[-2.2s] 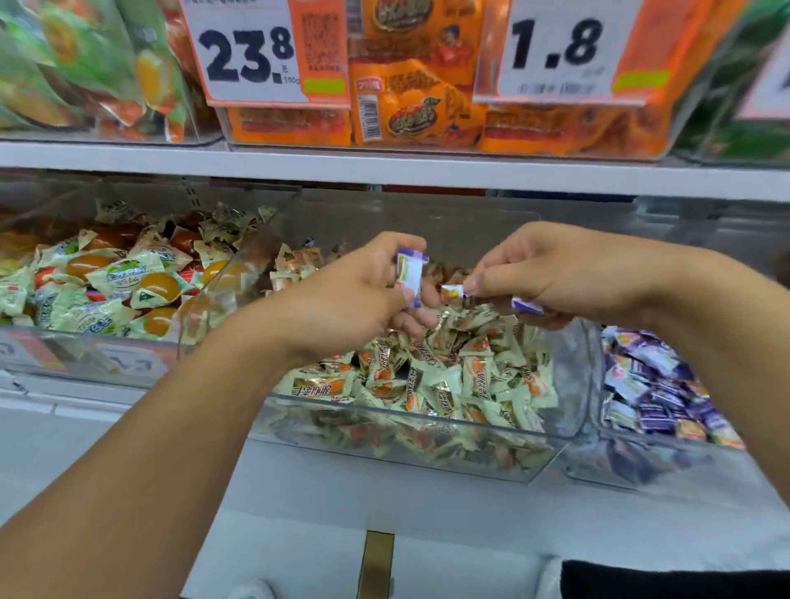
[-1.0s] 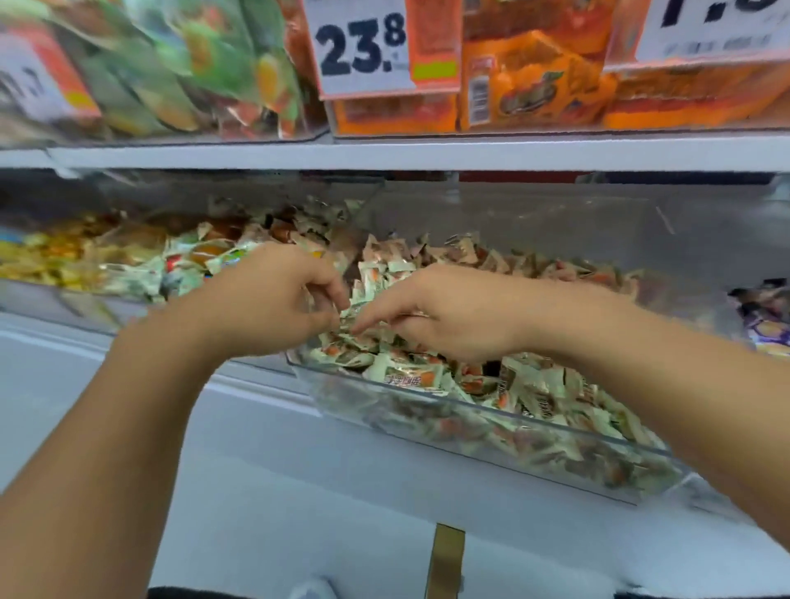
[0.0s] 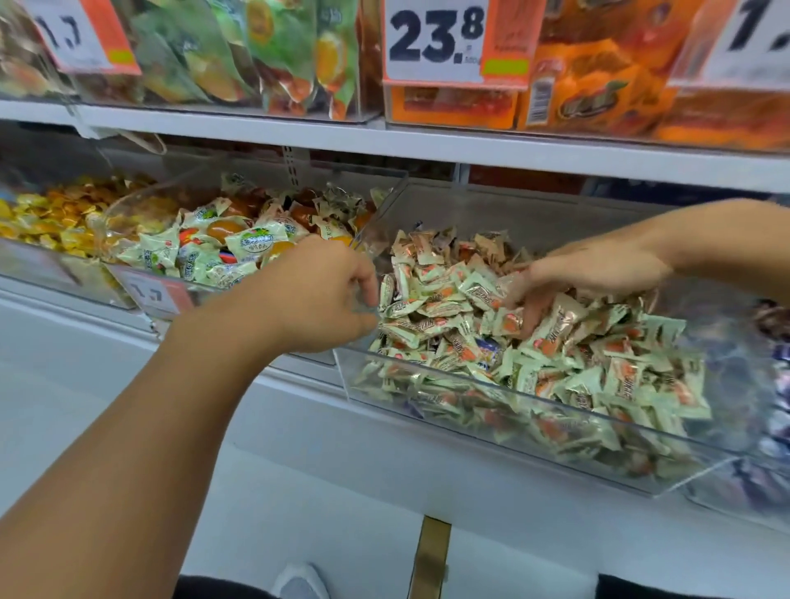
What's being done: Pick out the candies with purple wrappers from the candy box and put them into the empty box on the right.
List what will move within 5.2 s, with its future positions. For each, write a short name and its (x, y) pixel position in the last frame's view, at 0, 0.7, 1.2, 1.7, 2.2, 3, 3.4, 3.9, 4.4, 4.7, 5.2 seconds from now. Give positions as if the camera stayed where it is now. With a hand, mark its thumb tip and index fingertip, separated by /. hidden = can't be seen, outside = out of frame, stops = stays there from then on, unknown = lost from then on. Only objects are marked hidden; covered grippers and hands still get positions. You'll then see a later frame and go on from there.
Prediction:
small bunch of purple wrapped candies: hidden hidden hidden hidden hidden (448, 290) (393, 236) (372, 233) (388, 248) hidden hidden
left hand: (377, 319)/(374, 309) (367, 331)/(369, 345) (399, 346)/(388, 357) (435, 348)/(449, 345) (414, 347)/(442, 375) (446, 294)/(435, 295) (398, 229)/(391, 232) (385, 229)/(392, 239) (411, 242)/(416, 258) (405, 316)/(416, 336) (394, 316)/(415, 331)
right hand: (499, 288)/(511, 316) (476, 328)/(491, 332) (458, 314)/(442, 302) (532, 351)/(519, 345) (498, 389)/(489, 368) (462, 291)/(460, 286) (420, 255)/(411, 250) (490, 327)/(499, 325) (465, 363)/(454, 336) (463, 341)/(437, 338) (475, 352)/(480, 362)

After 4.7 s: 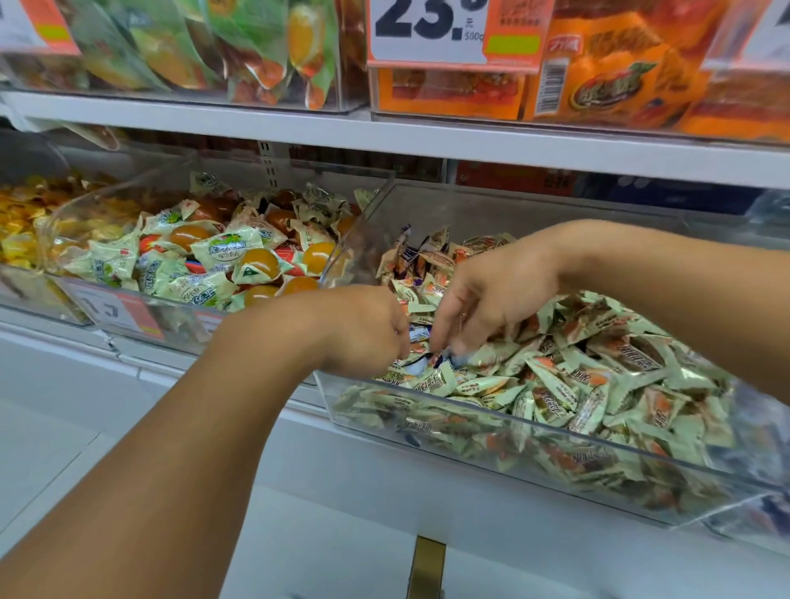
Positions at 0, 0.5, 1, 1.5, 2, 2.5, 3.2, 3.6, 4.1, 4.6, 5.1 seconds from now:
small bunch of purple wrapped candies: hidden hidden hidden hidden hidden hidden (415, 290) (426, 297) (478, 318) (446, 300) (454, 324)
handful of pale green and orange wrapped snacks: hidden hidden hidden hidden hidden (377, 330) (532, 279) (631, 305) (622, 350) stops
left hand: (396, 332)/(409, 353) (383, 331)/(407, 347) (377, 330)/(396, 350) (332, 313)/(351, 339) (323, 309)/(351, 335) (324, 307)/(352, 334) (446, 305)/(437, 297) (473, 319)/(464, 311) (547, 366)/(480, 340) (467, 311)/(468, 322) (484, 357)/(471, 335)
right hand: (460, 357)/(431, 354) (475, 371)/(481, 382) (386, 330)/(429, 351) (379, 250)/(396, 299) (382, 242)/(377, 294) (345, 333)/(343, 314) (505, 333)/(491, 287) (529, 335)/(514, 300) (552, 265)/(516, 259) (554, 248)/(510, 244) (537, 276)/(508, 262)

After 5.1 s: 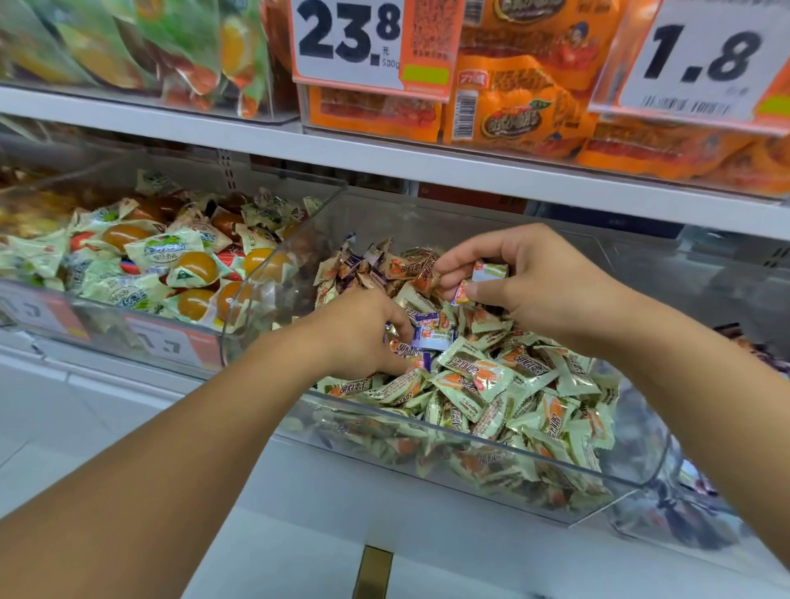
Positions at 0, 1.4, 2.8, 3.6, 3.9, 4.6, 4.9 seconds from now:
small bunch of purple wrapped candies: (393, 333) (362, 305) (371, 311) (369, 317) (592, 312) (738, 325) hidden
small bunch of purple wrapped candies: (481, 277) (430, 299) hidden (464, 292) outside outside hidden
purple and white wrapped candy: hidden hidden hidden (414, 335) (688, 337) outside hidden
left hand: (418, 366)/(410, 344) (385, 324)/(349, 325) (412, 374)/(392, 373) (381, 303)/(415, 315) (616, 323)/(624, 301) (762, 338)/(755, 339) (765, 351)/(757, 336)
right hand: (466, 289)/(439, 275) (424, 308)/(435, 310) (397, 368)/(402, 374) (423, 321)/(443, 328) (717, 356)/(721, 369) outside outside

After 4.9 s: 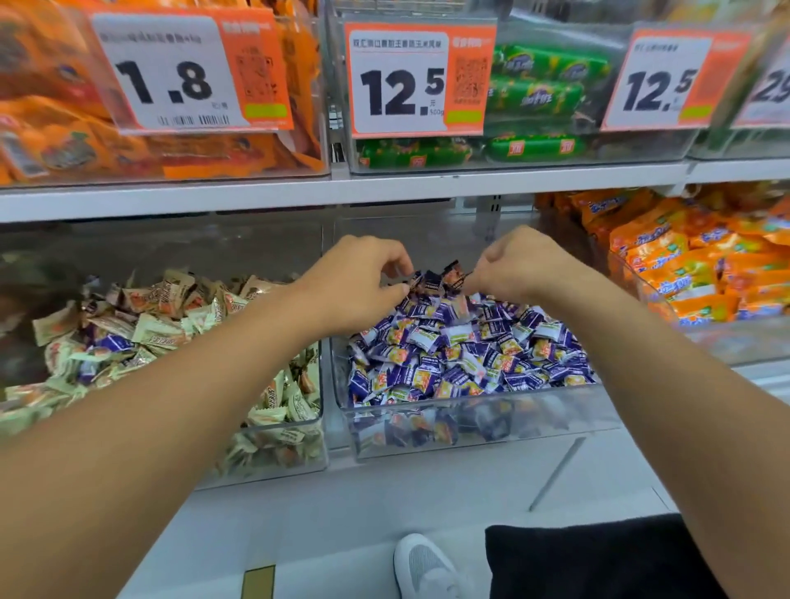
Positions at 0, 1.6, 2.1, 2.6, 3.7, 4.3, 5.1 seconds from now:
small bunch of purple wrapped candies: hidden hidden hidden hidden hidden (129, 334) (84, 354)
left hand: (409, 283)/(410, 272) (47, 388)/(62, 387) (123, 347)/(93, 336) (71, 383)/(70, 373) (44, 337)/(49, 339) (87, 422)/(74, 366) (33, 384)/(37, 403)
right hand: (462, 286)/(480, 288) (58, 349)/(67, 350) (52, 290)/(82, 299) (28, 315)/(92, 315) (111, 330)/(109, 315) (156, 340)/(145, 355) (53, 374)/(44, 362)

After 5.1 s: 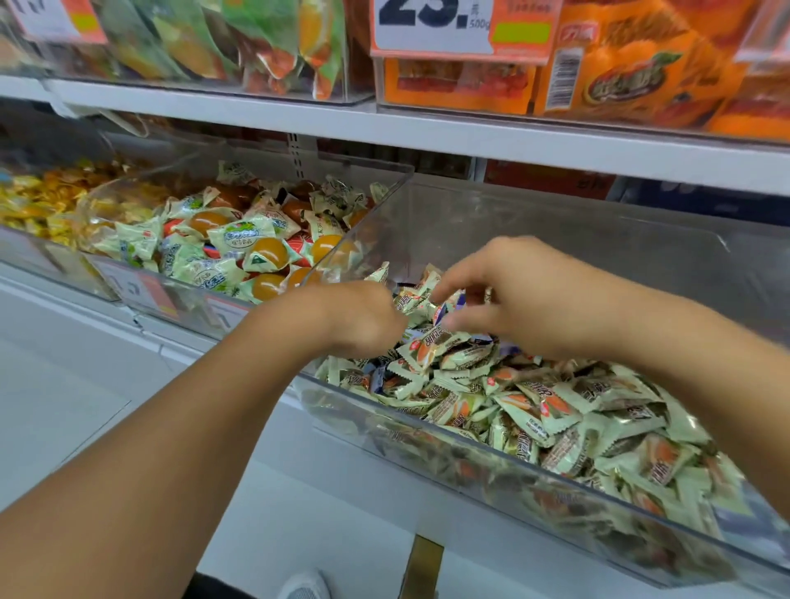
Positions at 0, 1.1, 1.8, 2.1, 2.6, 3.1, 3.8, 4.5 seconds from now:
small bunch of purple wrapped candies: hidden hidden (401, 283) (403, 293) (407, 309) (421, 307) (413, 314) outside
small bunch of purple wrapped candies: (453, 308) (472, 326) (495, 299) (502, 298) (516, 295) (497, 299) (475, 303) outside
left hand: (394, 316)/(382, 331) (404, 345)/(387, 354) (423, 293)/(416, 305) (443, 368)/(406, 350) (418, 329)/(407, 302) (426, 315)/(405, 315) (402, 311)/(391, 319) outside
right hand: (437, 321)/(422, 303) (467, 347)/(458, 308) (458, 336)/(480, 328) (466, 329)/(486, 319) (482, 273)/(498, 288) (454, 331)/(484, 344) (457, 321)/(478, 328) outside

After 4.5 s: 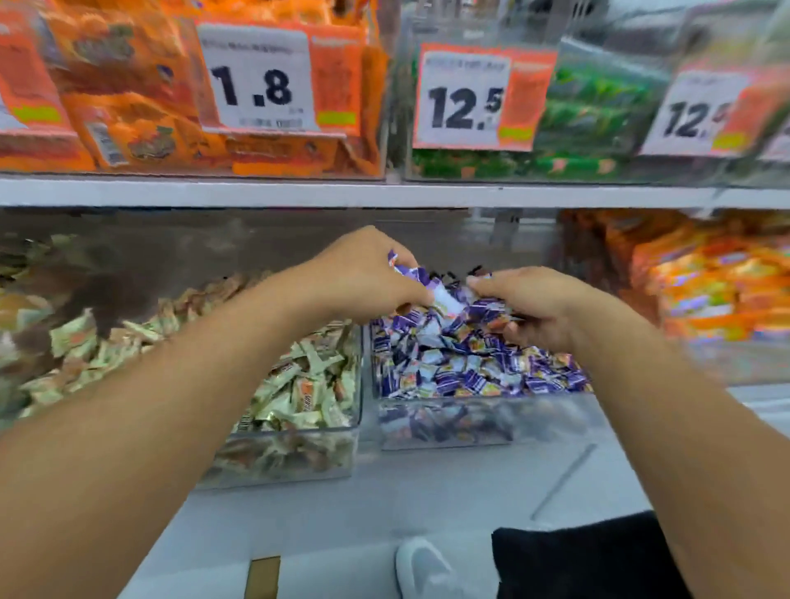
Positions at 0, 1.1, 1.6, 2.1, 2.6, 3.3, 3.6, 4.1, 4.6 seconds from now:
small bunch of purple wrapped candies: hidden hidden hidden hidden hidden (112, 381) (130, 367) (193, 339) (205, 313)
purple and white wrapped candy: hidden hidden hidden hidden hidden hidden (82, 396) (116, 389) (106, 364)
left hand: (434, 294)/(412, 302) (385, 281)/(395, 273) (151, 377)/(159, 355) (76, 359)/(98, 362) (99, 415)/(94, 423) (91, 429)/(83, 383) (80, 402)/(97, 370) (118, 402)/(119, 384) (115, 374)/(96, 381)
right hand: (462, 286)/(469, 296) (427, 380)/(403, 365) (223, 312)/(214, 325) (119, 357)/(142, 367) (80, 347)/(144, 351) (58, 352)/(78, 403) (78, 356)/(79, 367) (148, 346)/(144, 301) (174, 307)/(155, 277)

